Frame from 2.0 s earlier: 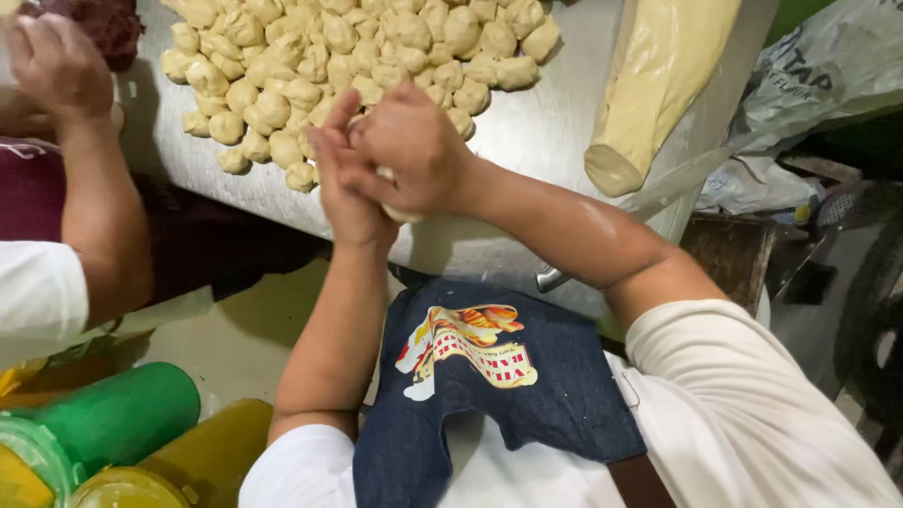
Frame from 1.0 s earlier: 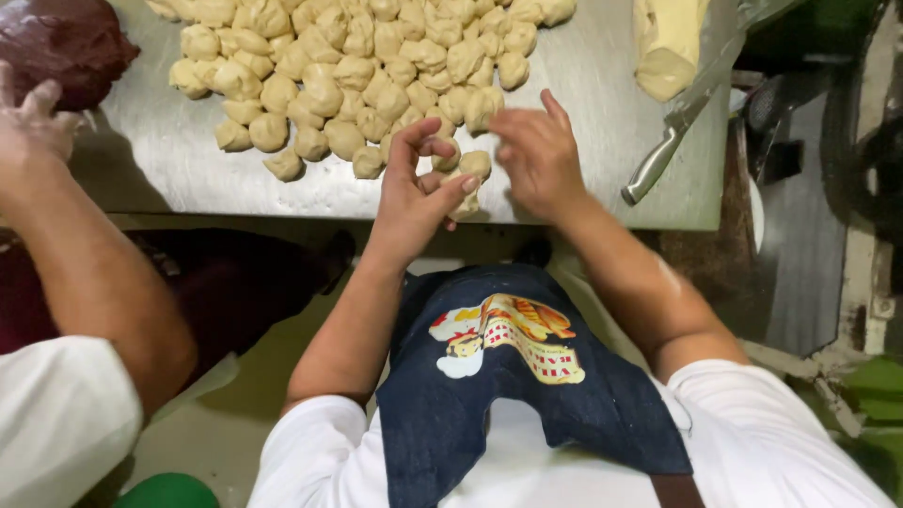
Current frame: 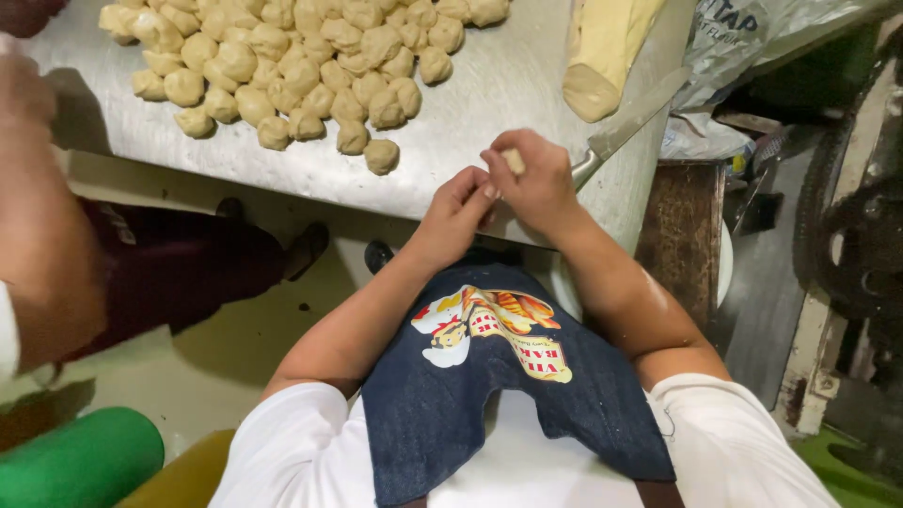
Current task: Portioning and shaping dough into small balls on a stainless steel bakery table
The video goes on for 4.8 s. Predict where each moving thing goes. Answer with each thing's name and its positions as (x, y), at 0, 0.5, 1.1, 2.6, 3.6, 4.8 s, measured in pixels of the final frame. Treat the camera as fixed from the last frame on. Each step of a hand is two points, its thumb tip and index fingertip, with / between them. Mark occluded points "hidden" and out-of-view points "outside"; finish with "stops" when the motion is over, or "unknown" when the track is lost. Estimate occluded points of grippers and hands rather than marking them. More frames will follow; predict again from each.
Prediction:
steel kitchen knife: (608, 141) (608, 141) (629, 165) (608, 52) (599, 156) (595, 163)
small lump of dough: (487, 198) (381, 180) hidden hidden hidden hidden
long strip of dough: hidden hidden hidden hidden (539, 94) (441, 190)
left hand: (493, 187)/(496, 197) (385, 191)/(385, 184) (602, 95)/(547, 42) unknown
right hand: (485, 153)/(494, 145) (439, 158)/(444, 126) (617, 201)/(660, 156) (591, 52)/outside (591, 190)/(612, 154) (454, 92)/(492, 67)

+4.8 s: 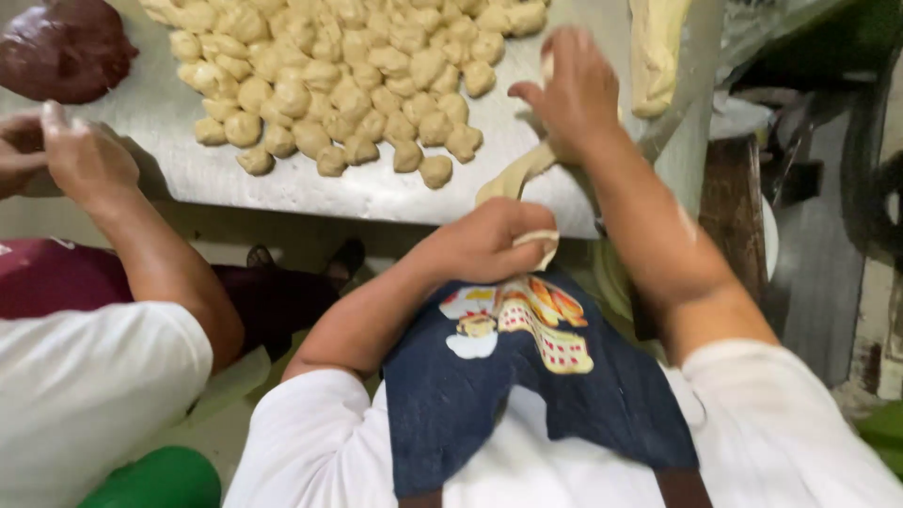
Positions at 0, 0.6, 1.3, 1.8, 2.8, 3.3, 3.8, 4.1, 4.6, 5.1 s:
long strip of dough: (516, 181) (578, 152) (500, 159) (604, 139) (464, 154) (531, 150) (567, 139) (531, 141) (455, 154) (556, 149)
left hand: (546, 242)/(535, 256) (497, 144)/(501, 109) (482, 121)/(505, 130) (591, 163)/(589, 174) (427, 70)/(453, 30) (524, 86)/(546, 83) (508, 70)/(525, 50) (529, 98)/(548, 102) (441, 88)/(470, 50) (547, 99)/(559, 99)
right hand: (510, 87)/(549, 57) (506, 159)/(502, 107) (489, 45)/(507, 71) (527, 25)/outside (469, 127)/(476, 91) (526, 87)/(535, 77) (559, 120)/(560, 96) (532, 103)/(535, 82) (455, 133)/(460, 98) (558, 52)/(565, 62)

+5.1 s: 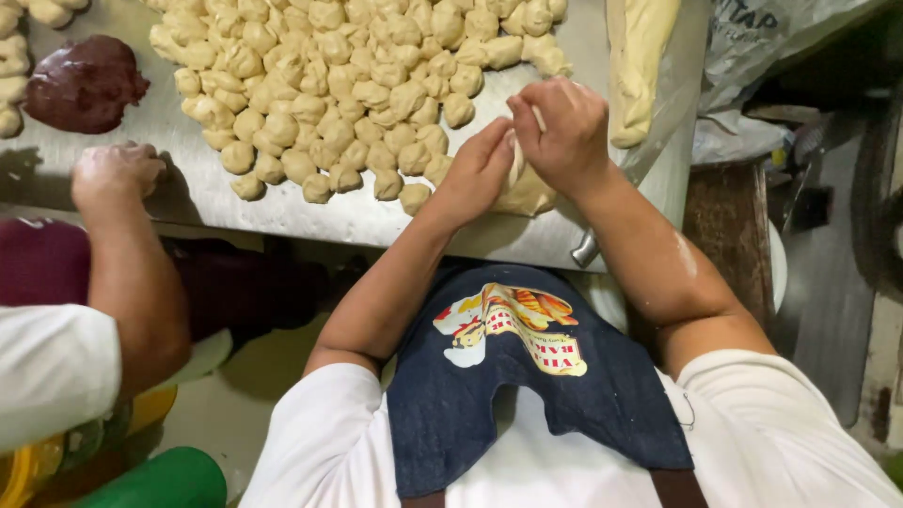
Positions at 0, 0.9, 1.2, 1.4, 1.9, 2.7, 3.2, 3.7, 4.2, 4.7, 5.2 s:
long strip of dough: (522, 186) (509, 191) (467, 203) (476, 207) (514, 170) (452, 227) (430, 237) (495, 246) (499, 283) (371, 334) (338, 348)
left hand: (513, 137)/(528, 136) (499, 175)/(500, 191) (429, 144)/(445, 98) (457, 163)/(474, 173) (518, 159)/(512, 172) (447, 150)/(479, 158) (415, 162)/(457, 151) (495, 184)/(524, 187) (450, 200)/(460, 171) (406, 314)/(428, 309) (306, 331)/(354, 325)
right hand: (517, 96)/(526, 104) (488, 120)/(505, 126) (441, 118)/(459, 92) (472, 118)/(468, 117) (504, 95)/(527, 101) (437, 203)/(429, 144) (429, 168)/(442, 144) (488, 213)/(490, 191) (479, 287)/(486, 264) (336, 314)/(349, 303) (341, 251)/(328, 214)

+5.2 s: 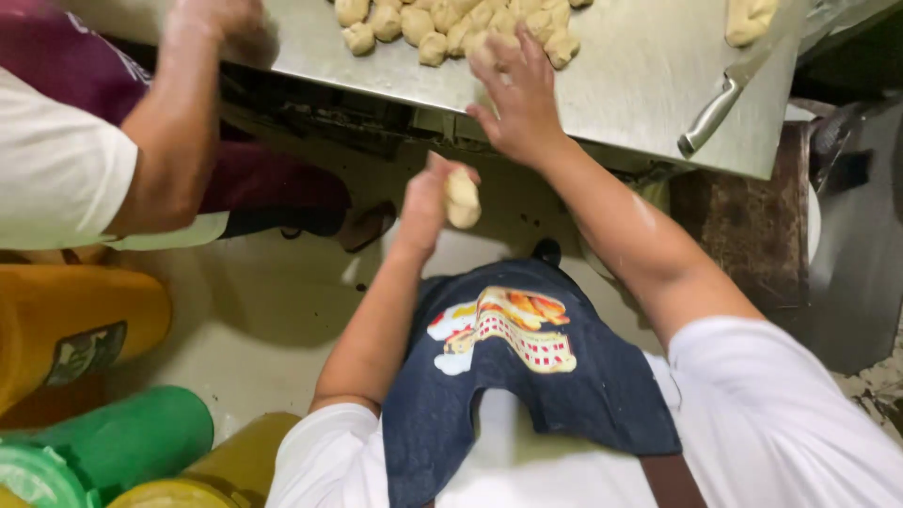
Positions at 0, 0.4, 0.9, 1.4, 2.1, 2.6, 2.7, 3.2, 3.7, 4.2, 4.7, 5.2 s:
steel kitchen knife: (745, 68) (745, 68) (745, 68) (745, 68) (737, 93) (841, 30) outside outside (803, 12) (838, 6) hidden hidden
long strip of dough: (460, 196) (533, 125) (572, 119) (393, 46) hidden hidden hidden hidden hidden hidden hidden hidden
left hand: (438, 168)/(473, 180) (498, 113)/(509, 108) (575, 110)/(576, 121) (413, 33)/(401, 29) (626, 2)/outside (779, 35)/outside (756, 52)/outside (749, 43)/outside (742, 25)/outside (710, 16)/outside (692, 61)/(668, 18) (714, 43)/(677, 10)
right hand: (466, 106)/(469, 56) (532, 108)/(536, 102) (568, 91)/(577, 86) (565, 41)/(578, 25) (735, 109)/(772, 78) (828, 70)/(826, 63) (845, 3)/outside outside (810, 78)/(822, 9) (837, 32)/(850, 0) unknown

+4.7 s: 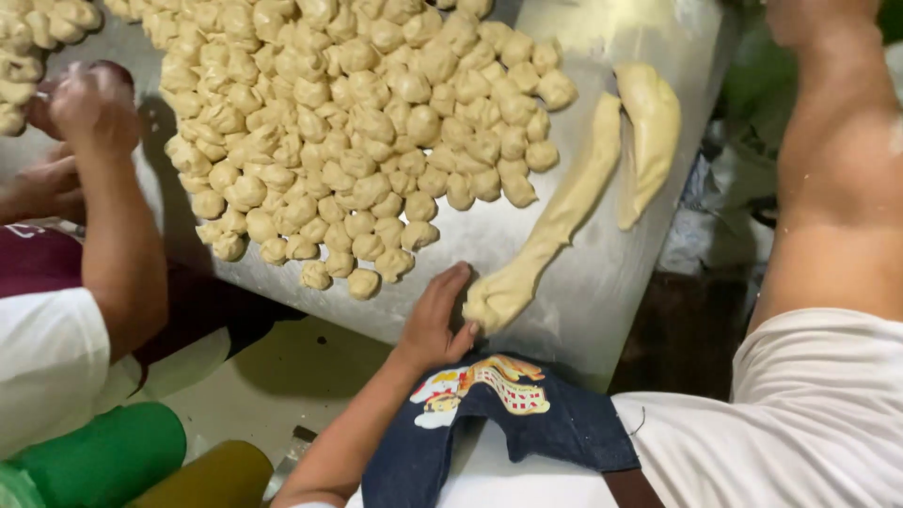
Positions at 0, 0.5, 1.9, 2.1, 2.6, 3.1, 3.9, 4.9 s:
long strip of dough: (559, 223) (572, 219) (484, 299) (509, 280) (534, 256) (543, 247) stops
short length of dough: hidden hidden hidden hidden hidden (340, 396) (431, 461) (336, 479)
left hand: (477, 328)/(468, 273) (492, 320)/(479, 266) (406, 385)/(417, 400) (433, 386)/(469, 372) (453, 346)/(471, 357) (316, 355)/(374, 329) (432, 418)/(425, 424) (351, 469)/(346, 469)

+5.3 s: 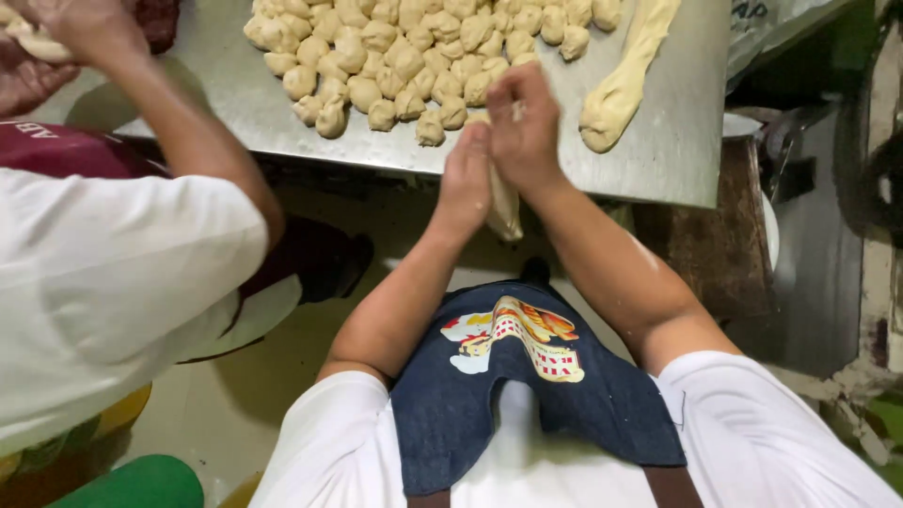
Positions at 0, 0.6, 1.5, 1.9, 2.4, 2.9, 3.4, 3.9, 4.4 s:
short length of dough: (502, 195) (565, 214) (480, 225) (488, 139) (617, 175) (513, 168) (495, 275) (490, 178) (531, 183)
left hand: (478, 126)/(504, 124) (531, 164)/(536, 155) (479, 160)/(492, 166) (491, 129)/(476, 101) (606, 153)/(594, 175) (477, 106)/(490, 123) (502, 209)/(510, 222) (490, 136)/(486, 114) (511, 139)/(515, 131)
right hand: (481, 102)/(487, 109) (486, 83)/(481, 45) (439, 78)/(455, 32) (503, 114)/(472, 91) (490, 68)/outside (523, 156)/(499, 112) (444, 124)/(460, 84) (485, 184)/(477, 135) (571, 122)/(544, 104)

